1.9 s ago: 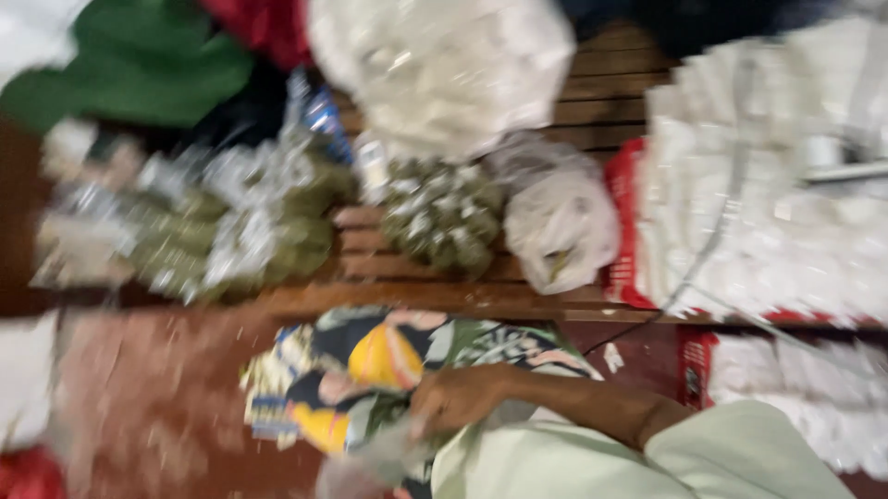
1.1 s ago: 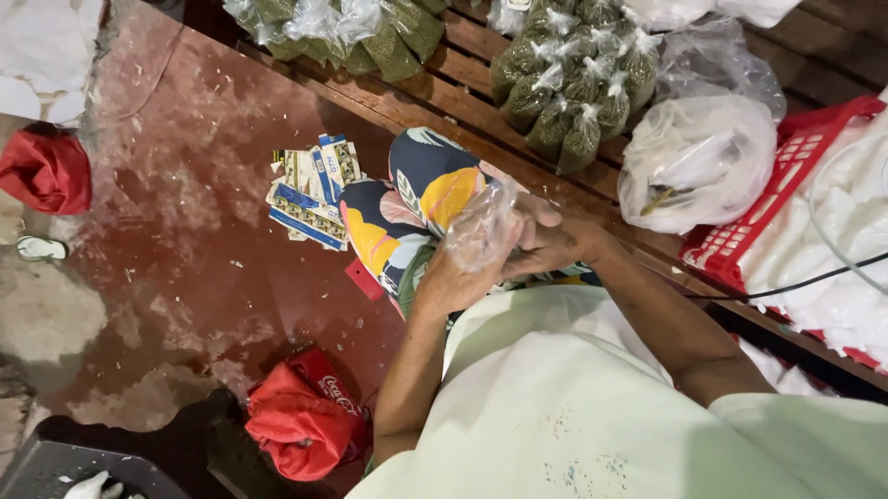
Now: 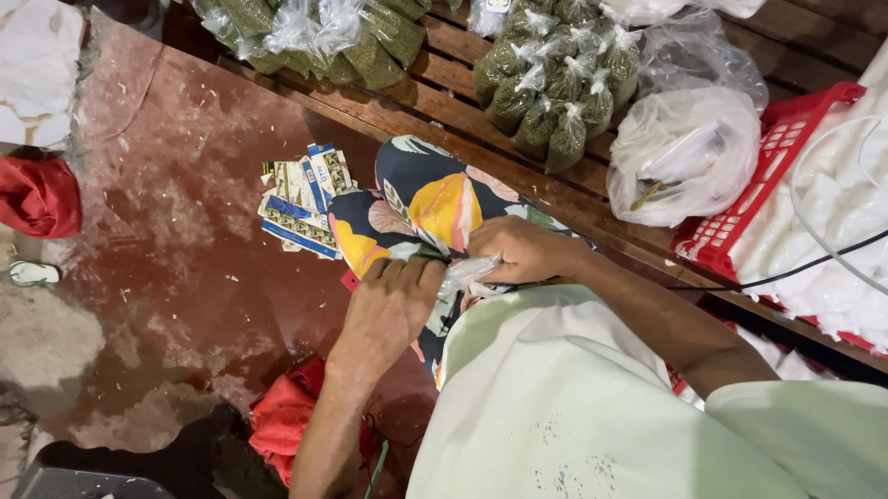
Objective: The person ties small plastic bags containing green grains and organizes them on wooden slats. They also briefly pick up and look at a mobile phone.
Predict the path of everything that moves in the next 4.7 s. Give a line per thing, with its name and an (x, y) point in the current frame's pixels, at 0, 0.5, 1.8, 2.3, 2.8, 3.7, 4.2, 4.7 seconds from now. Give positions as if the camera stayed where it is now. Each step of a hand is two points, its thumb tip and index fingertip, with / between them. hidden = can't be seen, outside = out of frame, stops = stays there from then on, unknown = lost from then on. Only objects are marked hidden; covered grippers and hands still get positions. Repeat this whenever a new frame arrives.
small plastic bag of green grains: (475, 270) (490, 202) (481, 226) (471, 222) (466, 206) (474, 204) (458, 208) (479, 223)
left hand: (424, 277)/(432, 274) (476, 316)/(478, 318) (510, 252)/(492, 231) (489, 229)/(478, 223) (473, 217)/(469, 217) (474, 219)/(466, 208) (454, 220)/(451, 218) (447, 223)/(449, 222)
right hand: (464, 278)/(492, 272) (487, 218)/(484, 214) (506, 217)/(502, 209) (488, 209)/(486, 201) (486, 209)/(483, 200) (477, 210)/(477, 214) (463, 211)/(461, 205) (453, 258)/(450, 200)

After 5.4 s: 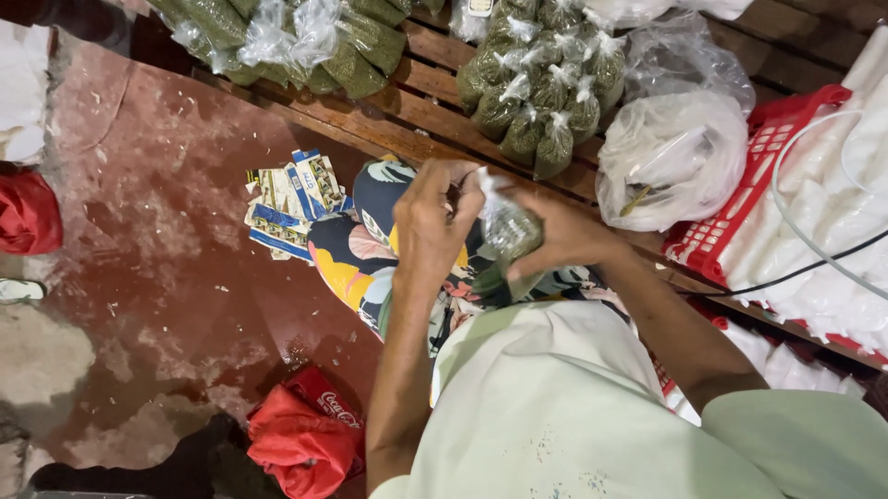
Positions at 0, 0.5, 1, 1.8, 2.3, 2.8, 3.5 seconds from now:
small plastic bag of green grains: (509, 233) (619, 8) (605, 15) (586, 26) stops
left hand: (467, 181)/(466, 179) (478, 187)/(475, 179) (477, 194)/(474, 188) (474, 195)/(470, 186) (462, 194)/(458, 206) (464, 190)/(459, 199) (462, 194)/(460, 189)
right hand: (507, 290)/(499, 222) (579, 7)/outside unknown

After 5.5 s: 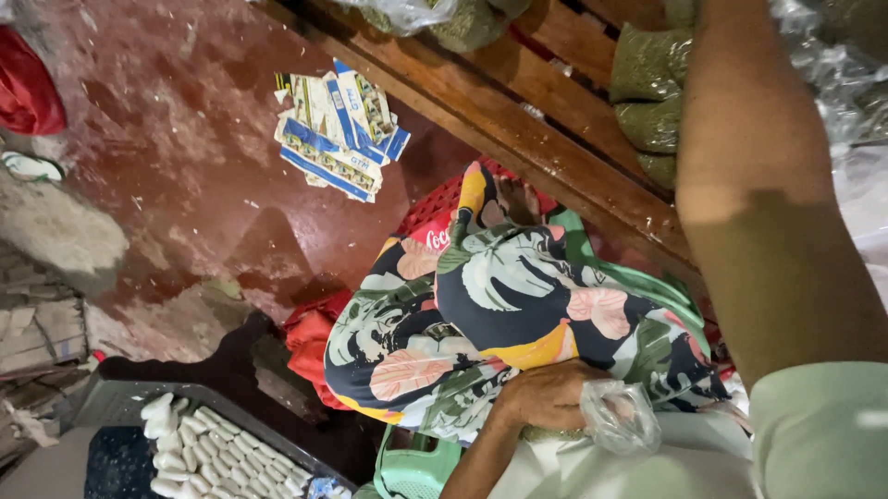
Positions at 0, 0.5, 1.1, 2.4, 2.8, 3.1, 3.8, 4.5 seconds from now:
small plastic bag of green grains: (590, 423) (591, 425) (576, 428) (586, 463) (583, 455) (584, 452) stops
white keypad mobile phone: hidden hidden (713, 66) (845, 426) outside outside outside outside
left hand: (611, 414)/(621, 415) (612, 414)/(620, 412) (616, 404)/(608, 418) (630, 423)/(606, 446) (628, 414)/(604, 436) (626, 411)/(603, 434) (629, 408)/(604, 434) (636, 409)/(612, 428)

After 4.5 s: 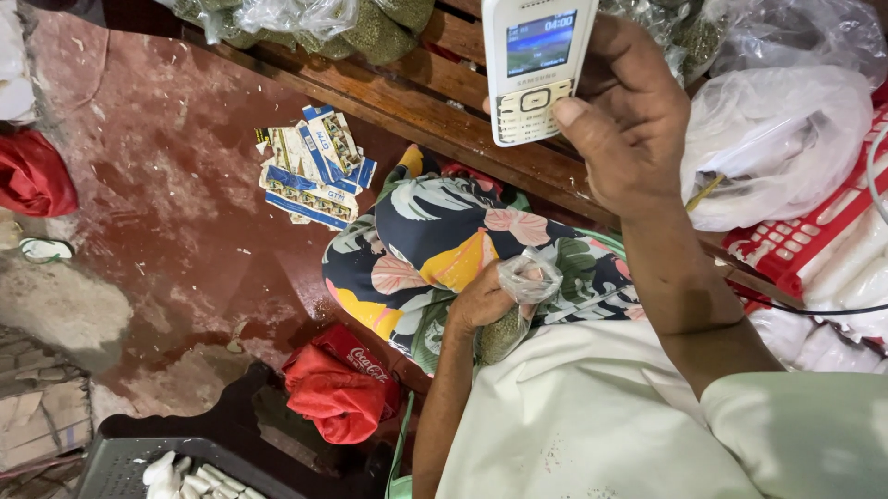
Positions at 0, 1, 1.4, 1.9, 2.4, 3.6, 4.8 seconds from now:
small plastic bag of green grains: (506, 323) (508, 319) (504, 316) (500, 315) (498, 319) (470, 415) (472, 452)
white keypad mobile phone: (537, 62) (511, 53) (510, 11) hidden hidden outside outside
left hand: (538, 276)/(530, 307) (539, 274)/(531, 306) (531, 275)/(531, 303) (527, 289)/(527, 312) (524, 292)/(525, 315) (463, 424)/(463, 416) (492, 483)/(466, 455)
right hand: (561, 104)/(569, 30) (541, 90)/(532, 39) (524, 15)/outside unknown

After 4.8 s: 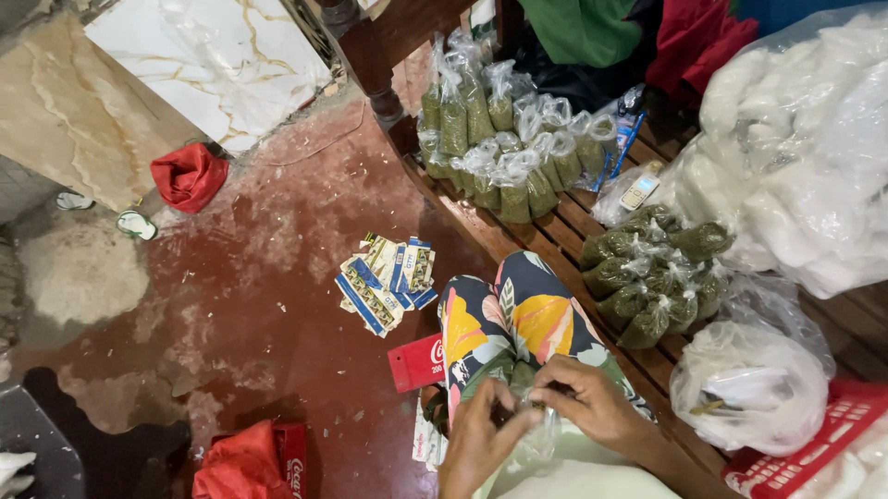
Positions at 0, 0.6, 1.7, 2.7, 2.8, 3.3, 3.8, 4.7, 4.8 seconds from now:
small plastic bag of green grains: (527, 405) (533, 396) (520, 367) (542, 389) (542, 401) (556, 438) (536, 432) (560, 402) (566, 389)
left hand: (542, 425)/(519, 410) (530, 399)/(525, 398) (514, 363)/(536, 365) (564, 393)/(559, 336) (525, 395)/(545, 340) (540, 434)/(569, 394) (498, 438)/(491, 442) (483, 398)/(460, 394) (479, 399)/(466, 390)
right hand: (534, 394)/(536, 396) (535, 410)/(546, 410) (544, 336)/(540, 339) (527, 405)/(534, 410) (526, 404)/(518, 419) (539, 432)/(527, 419) (539, 436)/(530, 437) (549, 425)/(535, 420) (548, 407)/(542, 399)

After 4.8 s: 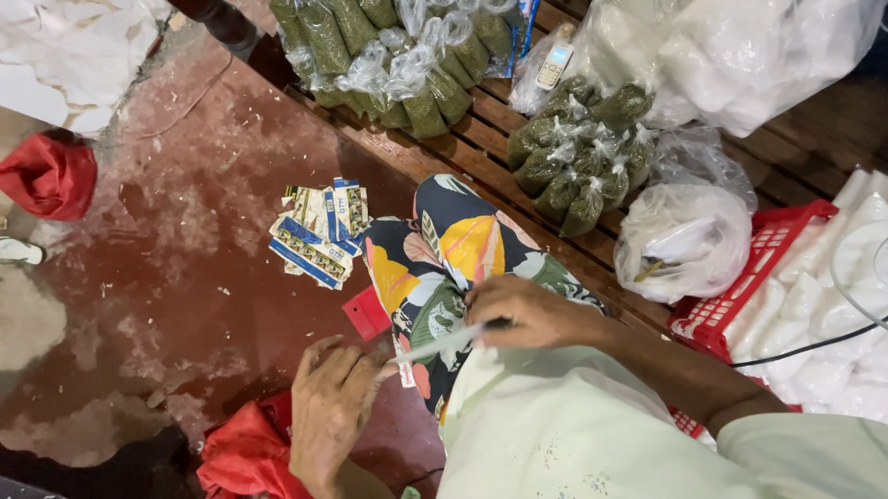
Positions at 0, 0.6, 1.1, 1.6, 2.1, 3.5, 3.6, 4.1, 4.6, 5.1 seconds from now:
small plastic bag of green grains: (488, 324) (440, 321) (463, 398) (455, 292) (469, 287) (459, 295) (458, 297) (452, 298) (448, 295) (445, 307)
left hand: (397, 367)/(383, 361) (501, 339)/(503, 344) (464, 338)/(470, 324) (455, 306)/(466, 318) (473, 290)/(464, 287) (452, 295)/(447, 288) (451, 298)/(446, 292) (445, 298)/(441, 298) (436, 296)/(435, 299) (427, 315)/(425, 316)
right hand: (477, 344)/(470, 337) (473, 350)/(469, 348) (528, 390)/(508, 395) (484, 287)/(471, 280) (476, 276)/(471, 272) (454, 290)/(451, 290) (455, 293)/(453, 294) (448, 293)/(454, 301) (443, 289)/(448, 286) (435, 332)/(422, 293)

